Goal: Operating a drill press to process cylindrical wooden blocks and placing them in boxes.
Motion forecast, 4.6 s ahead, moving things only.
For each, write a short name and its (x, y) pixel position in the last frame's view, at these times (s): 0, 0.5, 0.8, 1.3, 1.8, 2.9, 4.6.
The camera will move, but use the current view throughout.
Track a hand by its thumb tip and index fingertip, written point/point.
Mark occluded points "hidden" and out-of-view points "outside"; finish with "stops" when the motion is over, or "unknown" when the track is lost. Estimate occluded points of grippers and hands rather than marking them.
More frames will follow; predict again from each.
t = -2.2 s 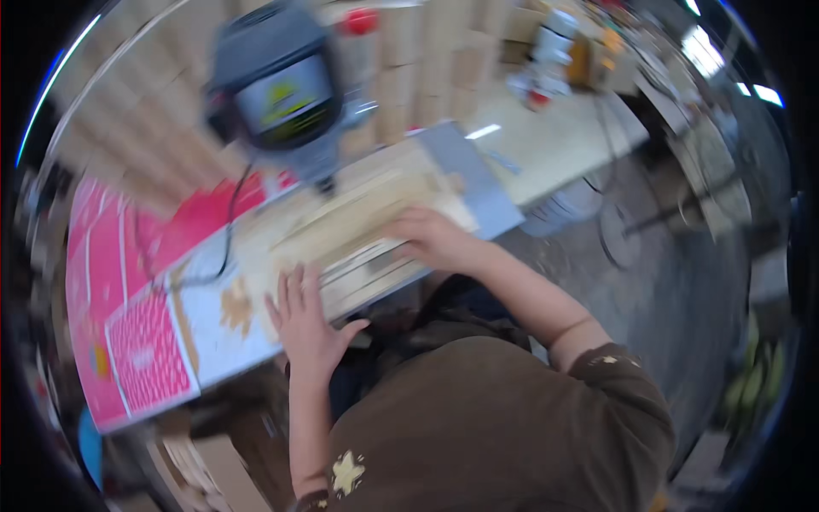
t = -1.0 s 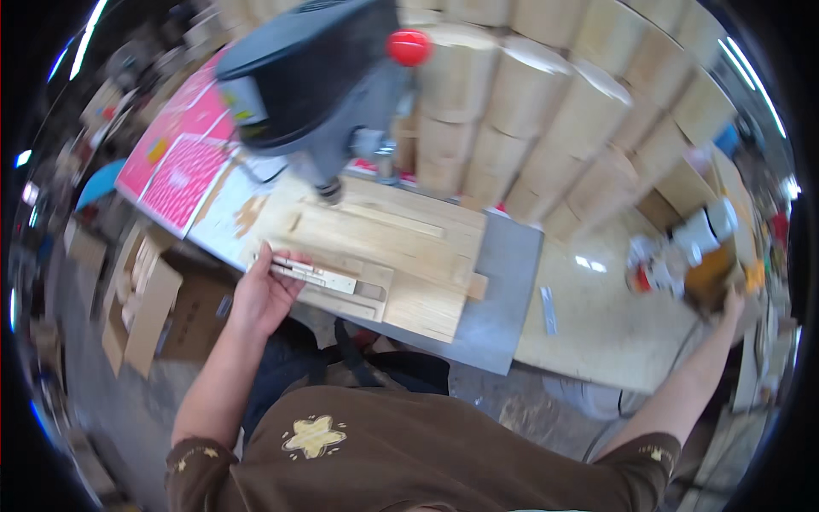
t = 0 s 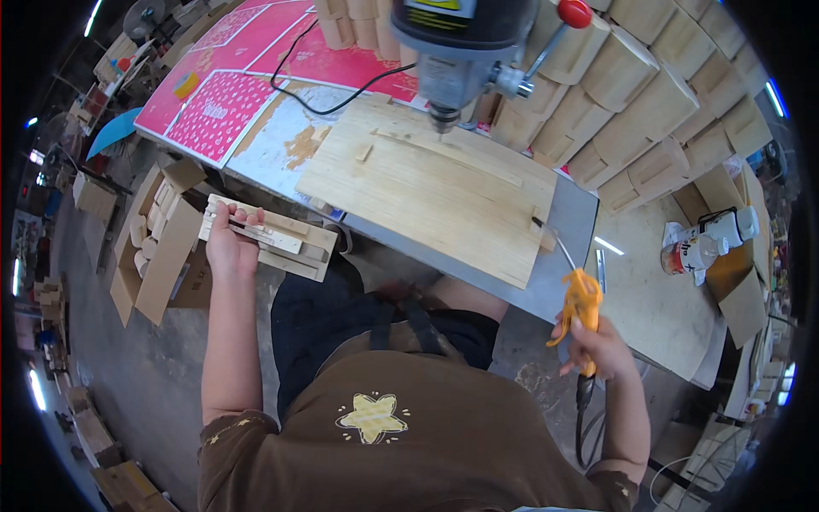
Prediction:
wooden jig with slotted guide arm: (271, 238) (259, 267) (263, 263) (266, 269) (271, 257) (336, 199) (374, 194)
orange air blow gun: (582, 305) (512, 248) (477, 257) (385, 196) (400, 174) (522, 317) (762, 273)
left hand: (217, 203)/(230, 209) (212, 239)/(224, 244) (220, 237)/(231, 241) (223, 244)/(234, 249) (226, 231)/(238, 235) (277, 158)/(281, 165) (352, 163)/(359, 168)
right hand: (572, 320)/(561, 320) (503, 265)/(503, 276) (465, 278)/(472, 288) (361, 220)/(383, 227) (369, 193)/(387, 204) (510, 348)/(513, 302) (726, 272)/(731, 263)

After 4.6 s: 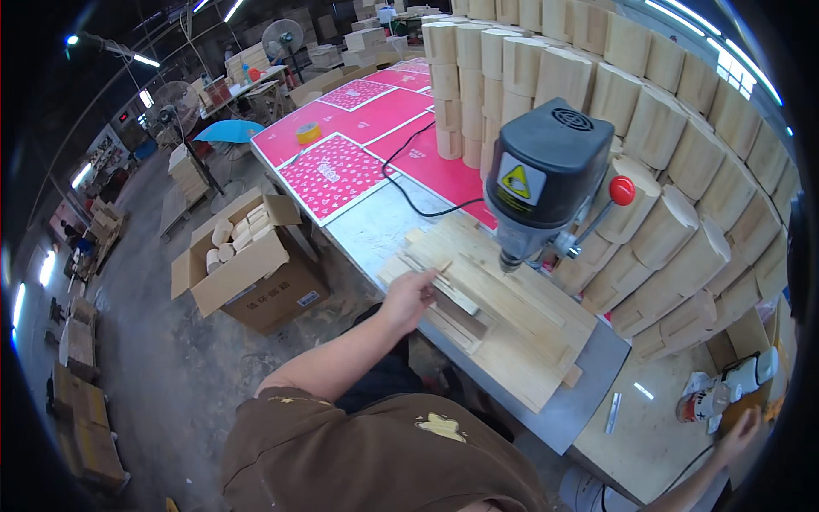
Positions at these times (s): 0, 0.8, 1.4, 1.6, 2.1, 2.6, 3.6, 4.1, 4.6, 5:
wooden jig with slotted guide arm: (442, 301) (495, 342) (491, 345) (487, 345) (483, 347) (487, 351) (535, 330) (535, 341) (526, 322) (522, 318)
cylindrical wooden block: hidden hidden (627, 43) (627, 43) (634, 40) (443, 56) (491, 288) (499, 307) (496, 292) (492, 291)
drill press feed lever with red knob: (621, 191) (621, 191) (621, 191) (621, 191) (621, 191) (621, 191) hidden hidden hidden (618, 224)
left hand: (432, 270)/(436, 276) (438, 204)/(449, 200) (579, 20)/(569, 11) (636, 51)/(602, 29) (648, 59)/(612, 21) (432, 15)/(439, 6) (498, 263)/(495, 267) (480, 332)/(485, 289) (459, 304)/(470, 275) (456, 303)/(469, 275)
right hand: (735, 416)/(743, 407) (521, 382)/(538, 377) (512, 386)/(528, 382) (510, 387)/(526, 382) (504, 387)/(519, 381) (514, 392)/(532, 384) (558, 359)/(575, 341) (573, 364)/(597, 352) (544, 339)/(568, 330) (639, 177)/(634, 184)

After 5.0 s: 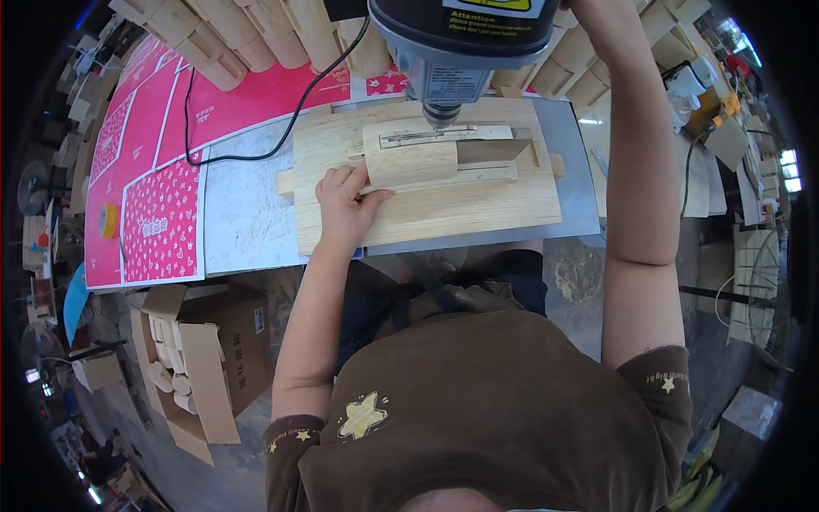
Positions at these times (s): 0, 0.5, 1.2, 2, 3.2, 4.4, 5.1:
wooden jig with slotted guide arm: (463, 154) (465, 156) (494, 153) (494, 152) (456, 215) (471, 156) (468, 154)
cylindrical wooden block: (411, 155) (411, 156) (444, 152) (443, 150) (362, 222) (421, 158) (416, 151)
drill press feed lever with red knob: (578, 4) (553, 158) (592, 6) (597, 20) hidden hidden outside
left hand: (388, 198)/(373, 163) (387, 199)/(375, 162) (415, 192)/(400, 162) (422, 192)/(405, 161) (328, 213)/(329, 234) (412, 213)/(381, 169) (398, 198)/(379, 162)
right hand: outside (525, 141)/(522, 135) outside outside (521, 203)/(518, 182) (497, 155)/(497, 129) outside

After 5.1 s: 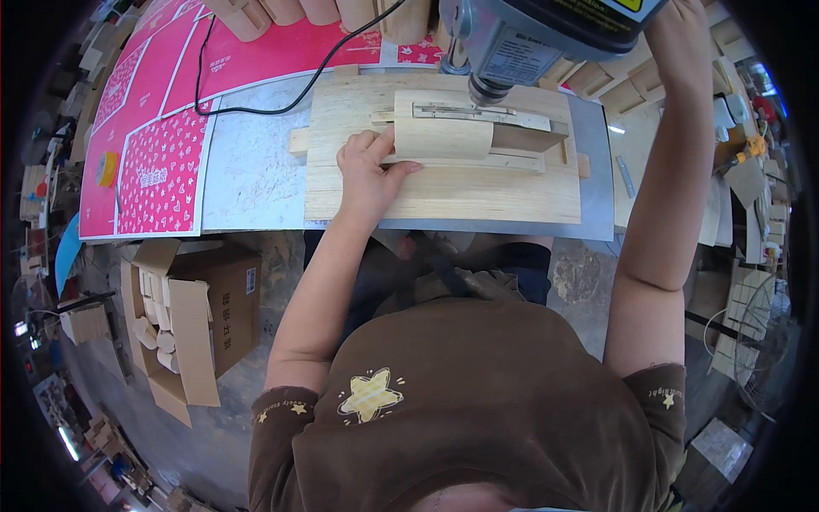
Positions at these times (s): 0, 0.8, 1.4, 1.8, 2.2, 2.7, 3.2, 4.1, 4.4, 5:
wooden jig with slotted guide arm: (496, 138) (510, 137) (525, 141) (524, 140) (525, 140) (485, 177) (504, 171) (491, 136) (491, 136) (523, 138)
cylindrical wooden block: (443, 127) (461, 121) (476, 131) (473, 129) (475, 130) (356, 179) (461, 162) (439, 128) (439, 129) (473, 127)
drill press feed lever with red knob: (672, 10) (668, 125) (611, 155) (647, 131) hidden hidden hidden (652, 18) (602, 154) (586, 150)
left hand: (416, 172)/(402, 132) (435, 163)/(422, 120) (445, 166)/(435, 129) (444, 167)/(433, 131) (451, 161)/(442, 132) (337, 185)/(328, 191) (430, 168)/(411, 165) (415, 168)/(404, 129) (414, 170)/(403, 130) (445, 167)/(432, 127)
right hand: outside (656, 109)/(634, 94) (589, 137)/(587, 130) (621, 99)/(618, 96) (571, 72)/(573, 56) (543, 176)/(546, 155) (527, 171)/(529, 146) outside (575, 131)/(576, 127) outside

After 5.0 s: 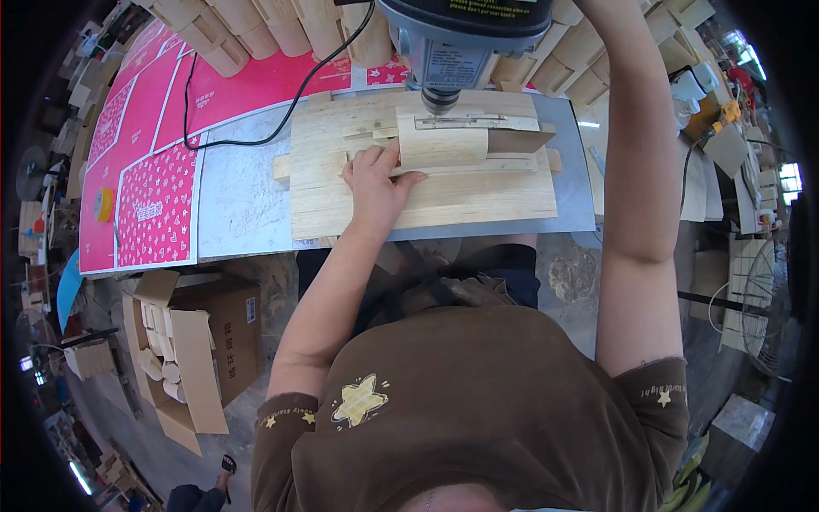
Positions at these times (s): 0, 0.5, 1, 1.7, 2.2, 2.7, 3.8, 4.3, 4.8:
wooden jig with slotted guide arm: (491, 142) (488, 142) (491, 142) (467, 187) (477, 194) (498, 174) (510, 166) (467, 199) (452, 209)
cylindrical wooden block: (443, 138) (442, 140) (443, 138) (309, 187) (188, 303) (180, 385) hidden hidden hidden
drill press feed lever with red knob: (542, 141) (532, 141) hidden hidden hidden hidden hidden hidden outside
left hand: (420, 179)/(403, 143) (420, 179)/(404, 144) (425, 177)/(408, 145) (293, 207)/(289, 196) (182, 328)/(188, 316) (179, 388)/(184, 381) (217, 356)/(222, 361) (114, 138)/(111, 139) outside
right hand: outside (506, 130)/(505, 124) outside (540, 183)/(535, 164) (537, 185)/(528, 169) (559, 180)/(552, 161) (572, 191)/(570, 167) (536, 216)/(532, 194) (519, 227)/(516, 205)

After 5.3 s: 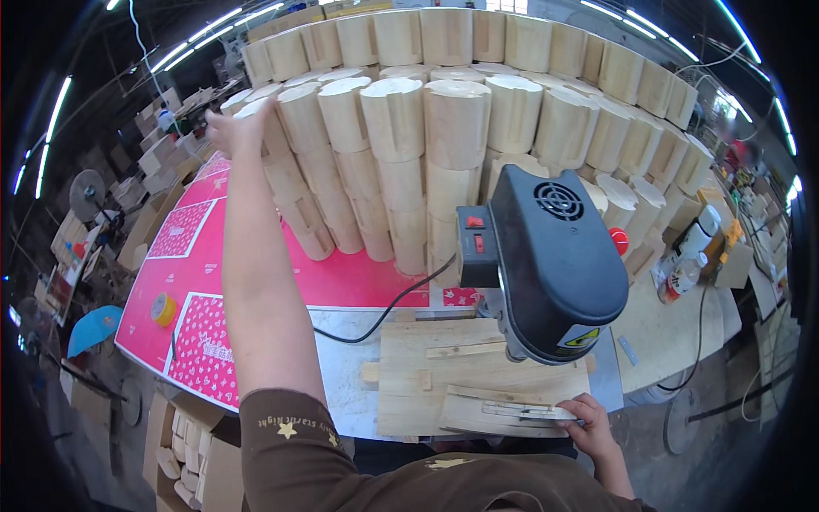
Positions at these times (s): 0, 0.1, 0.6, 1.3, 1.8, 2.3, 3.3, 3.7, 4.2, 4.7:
wooden jig with slotted guide arm: (509, 412) (512, 413) (508, 411) (514, 400) (523, 397) (520, 357) (518, 358) (519, 358) (541, 355) (542, 355)
cylindrical wooden block: (262, 124) (260, 123) (245, 169) (454, 434) (495, 425) (486, 372) (485, 371) (488, 370) (511, 367) (510, 367)
drill press feed lever with red knob: (617, 241) (617, 241) (617, 241) hidden hidden hidden (587, 376) (635, 334) (619, 361) (627, 349)
left hand: (272, 101)/(216, 109) (278, 121)/(231, 123) (267, 199)/(217, 158) (434, 433)/(442, 380) (475, 405)/(454, 365) (475, 392)/(452, 359) (461, 389)/(449, 363) (465, 388)/(456, 365) (482, 387)/(473, 356) (483, 387)/(474, 356)
right hand: (559, 424)/(559, 408) (559, 423)/(559, 407) (561, 415)/(558, 399) (557, 390)/(552, 376) (549, 391)/(543, 376) (544, 351)/(544, 334) (567, 364)/(569, 361) (615, 305)/(610, 309) (599, 344)/(595, 349) (604, 326)/(602, 324)

